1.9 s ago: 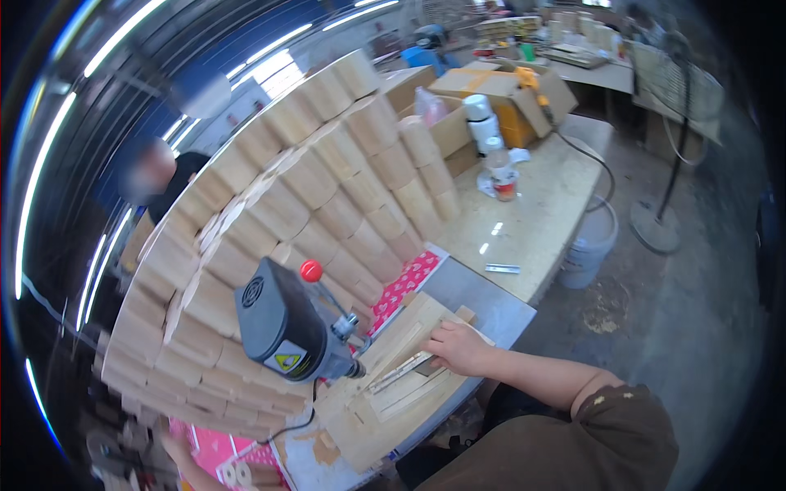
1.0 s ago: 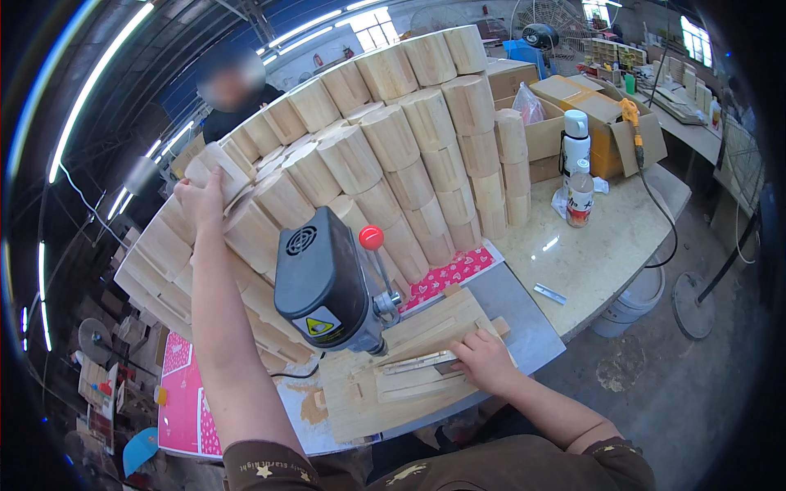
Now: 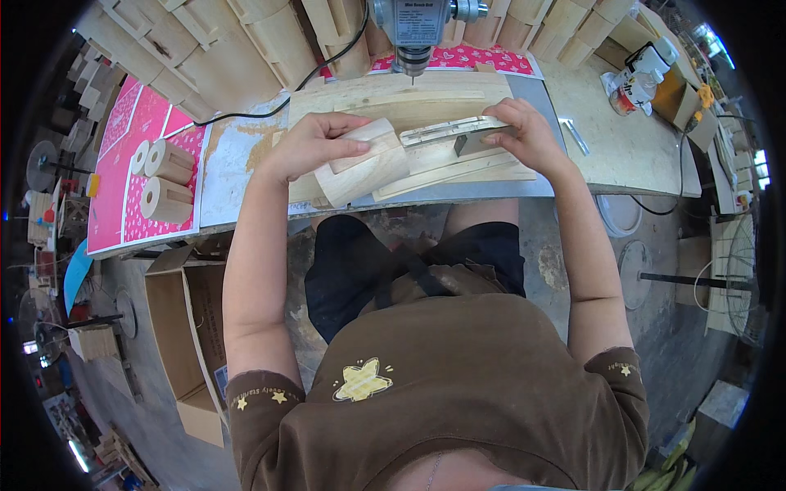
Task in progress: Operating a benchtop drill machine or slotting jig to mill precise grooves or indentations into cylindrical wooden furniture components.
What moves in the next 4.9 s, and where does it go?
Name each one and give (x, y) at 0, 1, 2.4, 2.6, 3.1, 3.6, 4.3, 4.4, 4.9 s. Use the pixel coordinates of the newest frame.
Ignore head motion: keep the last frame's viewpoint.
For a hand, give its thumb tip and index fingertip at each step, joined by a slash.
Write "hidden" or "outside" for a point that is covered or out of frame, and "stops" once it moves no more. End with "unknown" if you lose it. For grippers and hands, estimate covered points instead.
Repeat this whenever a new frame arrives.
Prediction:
grooved wooden cylinder: (362, 162) (413, 159) (398, 110) (394, 109) (424, 113) (424, 104) (426, 113) (425, 110) (312, 165)
wooden jig with metal guide: (452, 150) (464, 154) (458, 114) (455, 114) (481, 118) (469, 111) (481, 118) (473, 113) (443, 142)
drill press feed lever with red knob: hidden hidden (507, 4) (486, 44) outside (485, 36) outside stops
left hand: (363, 143)/(367, 121) (325, 106)/(345, 110) (381, 150)/(361, 118) (378, 152)/(359, 119) (404, 152)/(384, 117) (404, 144)/(386, 113) (408, 142)/(391, 122) (406, 141)/(392, 121) (294, 185)/(285, 182)
right hand: (491, 139)/(489, 114) (480, 158)/(477, 132) outside (484, 80)/(482, 78) outside (484, 78)/(482, 81) (484, 2)/outside (486, 92)/(489, 72) (492, 133)/(495, 115)

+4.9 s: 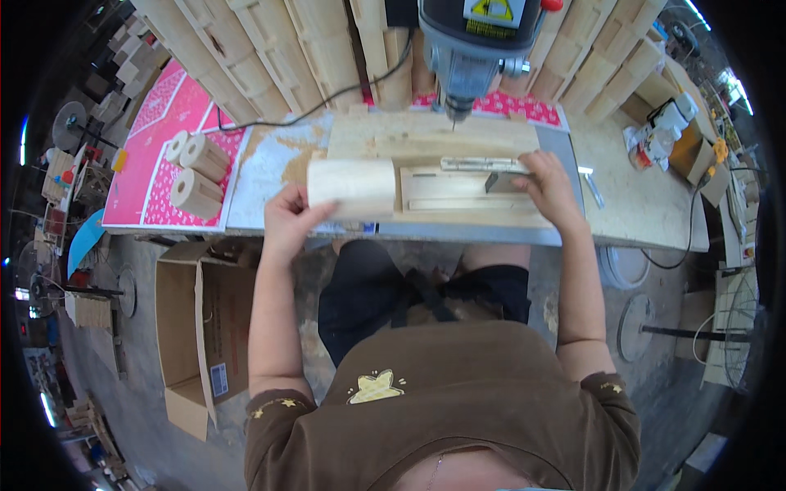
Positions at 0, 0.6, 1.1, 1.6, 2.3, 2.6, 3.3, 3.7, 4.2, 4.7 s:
grooved wooden cylinder: (351, 188) (403, 184) (456, 165) (433, 149) (432, 149) (432, 151) (460, 149) (462, 155) (468, 149) (354, 186)
wooden jig with metal guide: (473, 184) (480, 194) (500, 175) (485, 159) (486, 160) (486, 162) (503, 160) (512, 165) (516, 157) (478, 198)
drill press feed lever with red knob: (544, 18) hidden hidden hidden (530, 102) (537, 99) (527, 106) (569, 73) (559, 14) (559, 14)
left hand: (332, 203)/(323, 199) (383, 157)/(373, 180) (434, 186)/(413, 164) (418, 187)/(397, 148) (415, 186)/(397, 148) (415, 186)/(397, 149) (439, 185)/(421, 159) (443, 186)/(426, 152) (447, 178)/(432, 152) (330, 191)/(325, 181)
right hand: (518, 181)/(523, 164) (517, 187)/(520, 166) (514, 174)/(513, 152) (498, 141)/(501, 117) (524, 134)/(521, 133) (542, 123)/(539, 124) (517, 144)/(516, 137) (556, 51)/(561, 65) (530, 147)/(533, 129) (529, 197)/(527, 180)

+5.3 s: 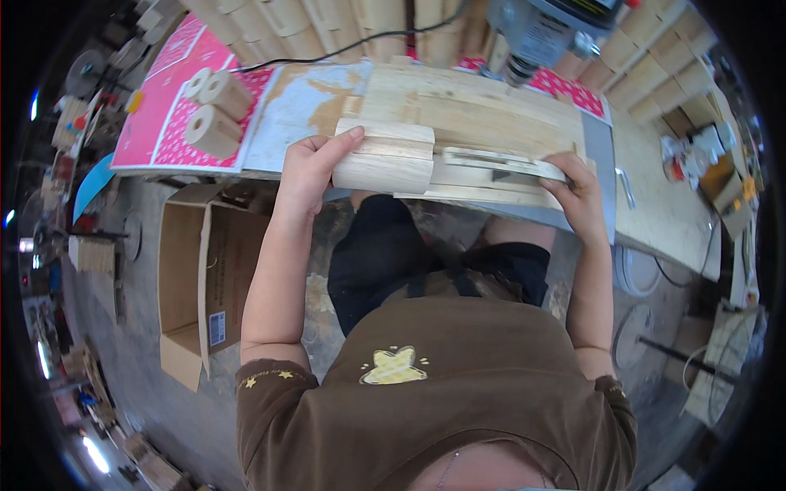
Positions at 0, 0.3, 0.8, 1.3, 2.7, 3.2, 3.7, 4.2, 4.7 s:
grooved wooden cylinder: (383, 156) (455, 161) (482, 113) (472, 113) (494, 120) (496, 119) (508, 118) (262, 100) (237, 98)
wooden jig with metal guide: (489, 176) (519, 174) (533, 130) (529, 134) (546, 138) (550, 139) (557, 139) (520, 154) (516, 162)
drill press feed lever with red knob: hidden hidden hidden hidden (607, 78) (620, 46) outside stops
left hand: (357, 129)/(353, 152) (428, 130)/(428, 154) (466, 151)/(444, 103) (454, 147)/(435, 103) (473, 148)/(460, 112) (474, 149)/(458, 111) (480, 143)/(464, 113) (267, 107)/(249, 94) (228, 59)/(212, 51)
right hand: (542, 181)/(544, 164) (546, 179)/(546, 161) (543, 130)/(552, 111) unknown

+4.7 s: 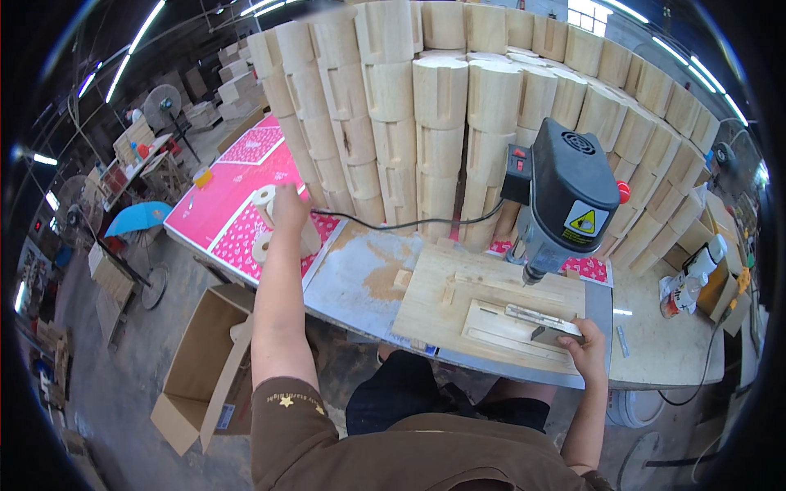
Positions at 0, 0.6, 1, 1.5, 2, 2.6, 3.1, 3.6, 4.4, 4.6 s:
grooved wooden cylinder: (386, 32) (382, 30) (425, 168) (462, 313) (500, 310) (493, 290) (491, 291) (491, 291) (516, 295) (509, 297)
wooden jig with metal guide: (526, 331) (522, 327) (523, 331) (527, 326) (542, 325) (537, 308) (535, 309) (537, 309) (554, 306) (553, 312)
drill press feed lever with red knob: (620, 195) (620, 195) (620, 195) hidden hidden hidden (595, 257) (600, 252) (583, 269) (597, 235)
left hand: (307, 197)/(295, 183) (412, 43)/(343, 27) (440, 205)/(386, 132) (440, 330)/(473, 292) (490, 338)/(482, 285) (474, 321)/(470, 284) (473, 319)/(468, 283) (474, 320)/(469, 286) (498, 317)/(492, 289) (490, 321)/(485, 295)
right hand: (562, 342)/(571, 327) (558, 339)/(568, 325) (559, 343)/(568, 330) (559, 328)/(564, 314) (553, 329)/(560, 310) (566, 283)/(578, 264) (602, 265)/(602, 267) (614, 254)/(609, 256) (573, 293)/(572, 293) (611, 211)/(609, 222)

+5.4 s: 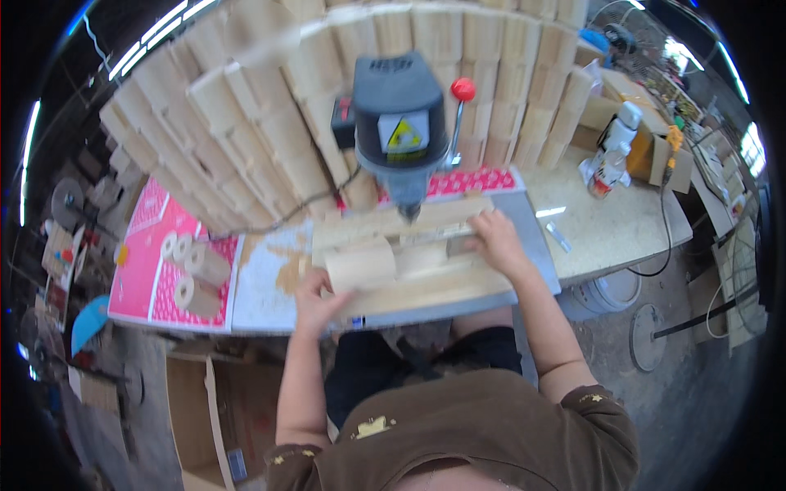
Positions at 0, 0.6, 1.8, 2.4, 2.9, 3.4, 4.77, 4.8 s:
grooved wooden cylinder: (360, 265) (393, 268) (404, 239) (393, 241) (420, 236) (417, 236) (418, 257) (418, 254)
wooden jig with metal guide: (440, 249) (444, 262) (455, 238) (443, 239) (467, 234) (465, 234) (462, 253) (461, 250)
drill press feed lever with red knob: (461, 110) hidden (485, 121) (480, 153) (474, 175) (469, 120) hidden hidden
left hand: (347, 288)/(337, 280) (372, 248)/(371, 269) (399, 270)/(372, 240) (390, 274)/(364, 245) (413, 269)/(387, 238) (410, 271)/(385, 241) (381, 243)/(387, 264) (382, 242)/(390, 261)
right hand: (469, 243)/(471, 225) (466, 255)/(464, 236) (469, 84)/(477, 94) (476, 154)/(478, 161) (468, 204)/(470, 215) (451, 86)/(461, 92) (470, 253)/(468, 232) (470, 250)/(468, 228)

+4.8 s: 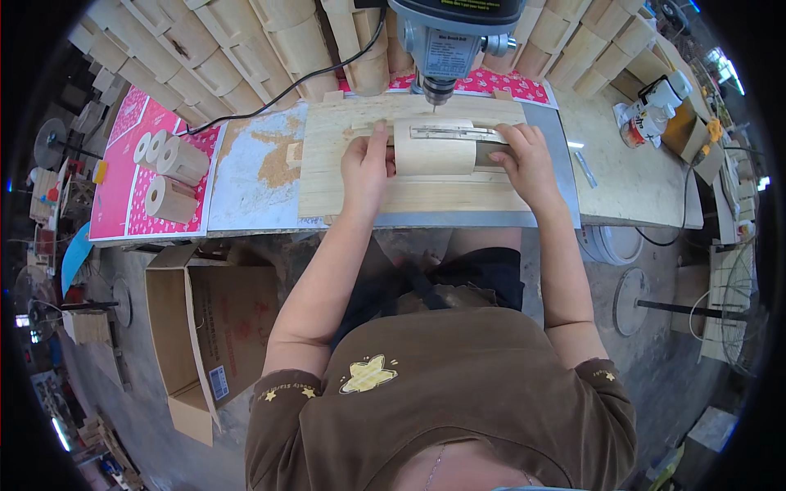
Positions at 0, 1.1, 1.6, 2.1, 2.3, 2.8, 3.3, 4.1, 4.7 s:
grooved wooden cylinder: (435, 147) (406, 130) (402, 132) (440, 128) (444, 129) (443, 126) (344, 161) (162, 183) (141, 179)
wooden jig with metal guide: (485, 152) (466, 137) (462, 137) (495, 138) (489, 140) (502, 135) (479, 170) stops
drill press feed lever with red knob: hidden (524, 66) (519, 25) (519, 75) (514, 83) outside hidden hidden hidden
left hand: (393, 127)/(398, 151) (394, 170)/(374, 137) (390, 173)/(371, 141) (423, 166)/(404, 133) (426, 168)/(406, 134) (430, 160)/(408, 132) (347, 184)/(327, 158) (156, 191)/(154, 179) (168, 42)/(148, 37)
right hand: (495, 155)/(497, 129) (528, 92)/(525, 97) outside (516, 108)/(514, 111) (498, 115)/(499, 114) outside (524, 168)/(522, 149) (528, 178)/(525, 158) (528, 180)/(529, 163)

